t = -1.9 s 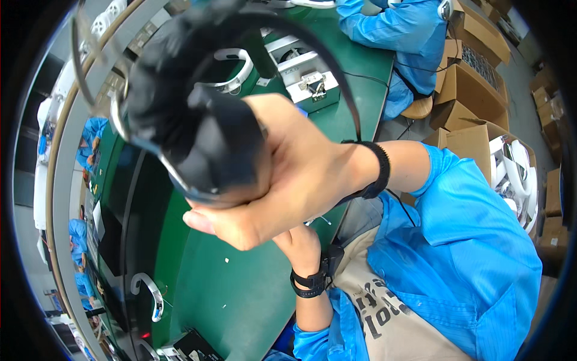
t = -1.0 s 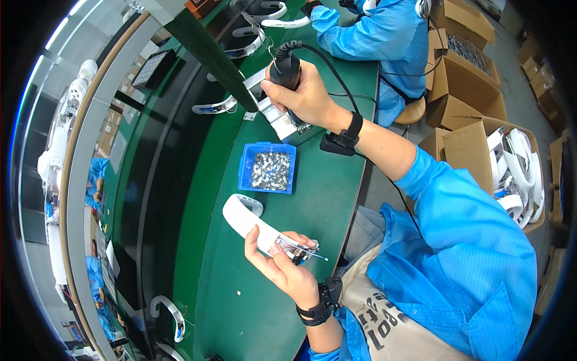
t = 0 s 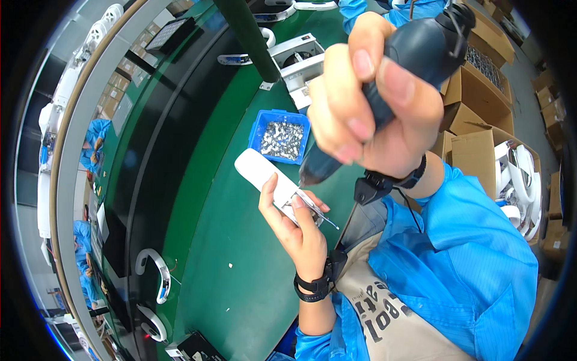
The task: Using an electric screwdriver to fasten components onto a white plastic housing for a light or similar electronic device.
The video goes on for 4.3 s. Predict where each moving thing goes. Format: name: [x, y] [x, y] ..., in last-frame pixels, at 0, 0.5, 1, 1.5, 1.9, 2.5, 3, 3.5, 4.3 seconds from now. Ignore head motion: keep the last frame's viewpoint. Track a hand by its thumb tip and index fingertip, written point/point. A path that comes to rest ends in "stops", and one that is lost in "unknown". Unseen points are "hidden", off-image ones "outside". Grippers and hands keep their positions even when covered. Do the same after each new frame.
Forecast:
black electric screwdriver: [383, 99] [367, 126] [336, 136] [292, 161] [330, 130] [239, 15] stops
white curved plastic housing: [273, 183] [268, 186] [239, 177] [295, 225] [251, 224] [221, 227] [188, 166] stops
white curved plastic housing: [160, 265] [160, 265] [160, 265] [160, 265] [160, 265] [160, 265] [160, 234] [165, 229] [223, 268]
left hand: [298, 197]/[274, 176] [300, 198]/[278, 175] [297, 202]/[290, 193] [305, 202]/[272, 181] [267, 219]/[276, 189] [260, 217]/[255, 197] [168, 199]/[154, 201] [168, 233]/[175, 238] [236, 254]/[235, 238]
right hand: [401, 64]/[368, 66] [378, 169]/[377, 141] [239, 207]/[268, 194] [238, 197]/[249, 176] [328, 102]/[316, 70] [346, 145]/[339, 104] [338, 178]/[328, 169] [285, 157]/[280, 150] [287, 149]/[281, 145]

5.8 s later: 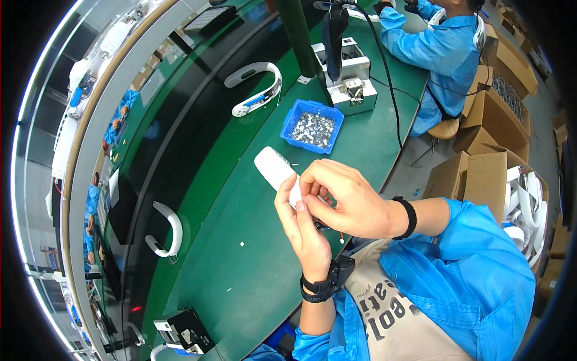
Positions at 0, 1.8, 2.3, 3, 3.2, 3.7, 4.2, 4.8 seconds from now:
black electric screwdriver: [333, 43] [380, 60] [323, 105] [308, 129] [317, 126] [296, 143] [380, 65] [358, 53]
white curved plastic housing: [283, 179] [283, 186] [324, 224] hidden hidden hidden [292, 183] [290, 179]
left hand: [298, 201]/[290, 178] [295, 208]/[285, 185] [296, 206]/[285, 188] [303, 209]/[297, 193] [303, 208]/[297, 193] [300, 212]/[294, 196] [305, 201]/[298, 180] [312, 202]/[294, 181]
right hand: [311, 199]/[311, 192] [360, 58]/[362, 60] [272, 173]/[282, 149] [258, 202]/[270, 180] [260, 198]/[272, 177] [252, 207]/[262, 188] [329, 93]/[338, 97] [337, 49]/[343, 55]

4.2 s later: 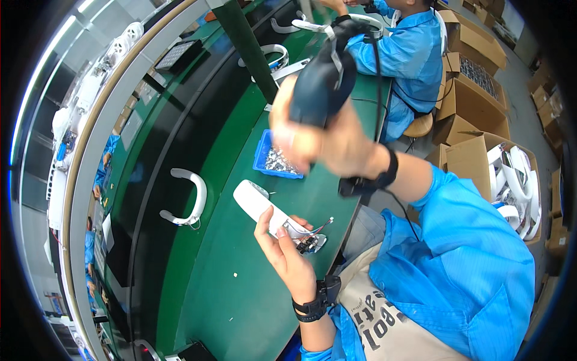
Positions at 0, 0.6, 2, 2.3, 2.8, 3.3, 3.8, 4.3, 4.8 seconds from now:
black electric screwdriver: [317, 99] [314, 71] [294, 159] [282, 174] [254, 197] [349, 110] [326, 115] [312, 120] [302, 129]
white curved plastic housing: [266, 212] [263, 210] [265, 199] [254, 195] [263, 201] [218, 217] [180, 218] stops
left hand: [280, 227]/[271, 209] [286, 227]/[268, 209] [294, 221]/[279, 203] [293, 224]/[279, 209] [289, 220]/[277, 207] [219, 227]/[230, 230] [184, 296]/[192, 252] outside outside
right hand: [272, 139]/[283, 138] [292, 76]/[299, 80] [262, 192]/[272, 175] [249, 220]/[259, 203] [260, 216]/[270, 201] [328, 124]/[331, 117] [325, 134]/[323, 125] [324, 134]/[322, 126] [324, 153]/[321, 146]

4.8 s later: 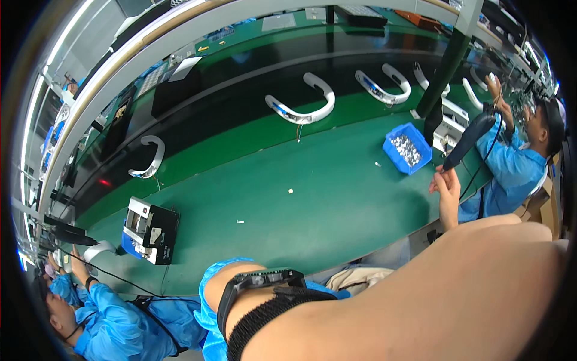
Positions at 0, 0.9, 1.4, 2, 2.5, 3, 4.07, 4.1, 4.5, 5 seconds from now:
black electric screwdriver: [466, 143] [459, 115] stops
white curved plastic housing: [158, 158] [158, 158] [158, 158] [158, 158] [158, 158] [158, 158] [158, 158] [217, 121] [231, 123] [348, 92]
left hand: [513, 274]/[525, 249] [513, 257]/[514, 238] unknown
right hand: [436, 173]/[436, 168] [415, 181]/[415, 177] [412, 183]/[412, 178] [409, 189]/[409, 188] [409, 188]/[408, 188] [406, 187]/[405, 186] [402, 188]/[401, 187] [403, 188]/[402, 187] [406, 188]/[406, 187] [411, 175]/[411, 172]

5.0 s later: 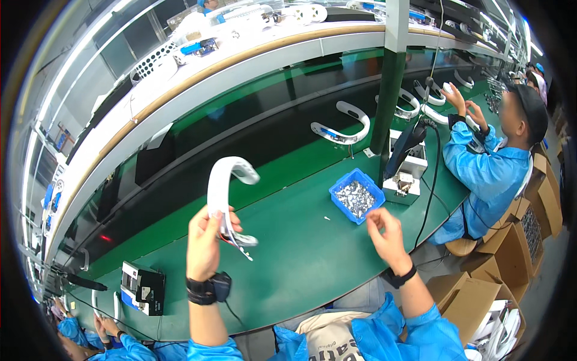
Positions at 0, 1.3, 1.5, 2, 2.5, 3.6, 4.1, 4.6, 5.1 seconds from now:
black electric screwdriver: [404, 149] [404, 149] [404, 149] [404, 149] [404, 149] [406, 151] [423, 160] [425, 172] [375, 209]
white curved plastic housing: [219, 194] [295, 228] [294, 226] [295, 227] [299, 225] [301, 231] [300, 233] [305, 233] [315, 229]
left hand: [218, 210]/[230, 210] [287, 242]/[298, 221] [291, 244]/[296, 219] [300, 243]/[297, 218] [304, 242]/[302, 216] [304, 245]/[302, 222] [306, 246]/[300, 224] [307, 247]/[306, 225] [319, 242]/[321, 220]
right hand: [368, 221]/[367, 218] [322, 239]/[318, 233] [310, 248]/[303, 241] [317, 251]/[311, 234] [312, 245]/[310, 223] [398, 141]/[404, 128] [414, 148]/[418, 146] [417, 157]/[419, 158] [364, 206]/[363, 188]

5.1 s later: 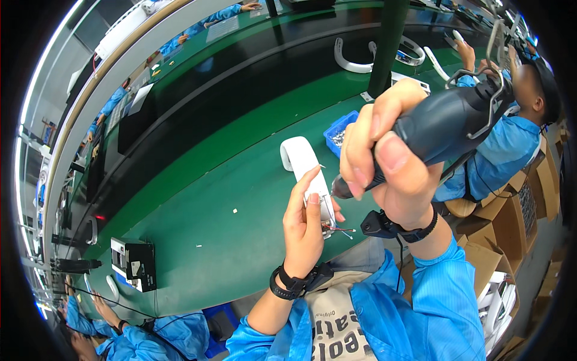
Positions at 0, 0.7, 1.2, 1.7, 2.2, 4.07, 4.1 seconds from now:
black electric screwdriver: [419, 140] [375, 152] [358, 156] [391, 157] [445, 111] [338, 188] [334, 188]
white curved plastic housing: [310, 179] [309, 175] [308, 171] [306, 159] [298, 184] [308, 173] [308, 173]
left hand: [315, 194]/[317, 168] [317, 195]/[317, 170] [319, 196]/[318, 170] [319, 197]/[321, 176] [300, 200]/[302, 178] [326, 204]/[320, 181] [326, 204]/[320, 181]
right hand: [388, 141]/[381, 120] [339, 167]/[348, 134] [318, 178]/[340, 146] [310, 183]/[329, 159] [432, 92]/[433, 97] [361, 183]/[367, 160] [355, 184]/[363, 159]

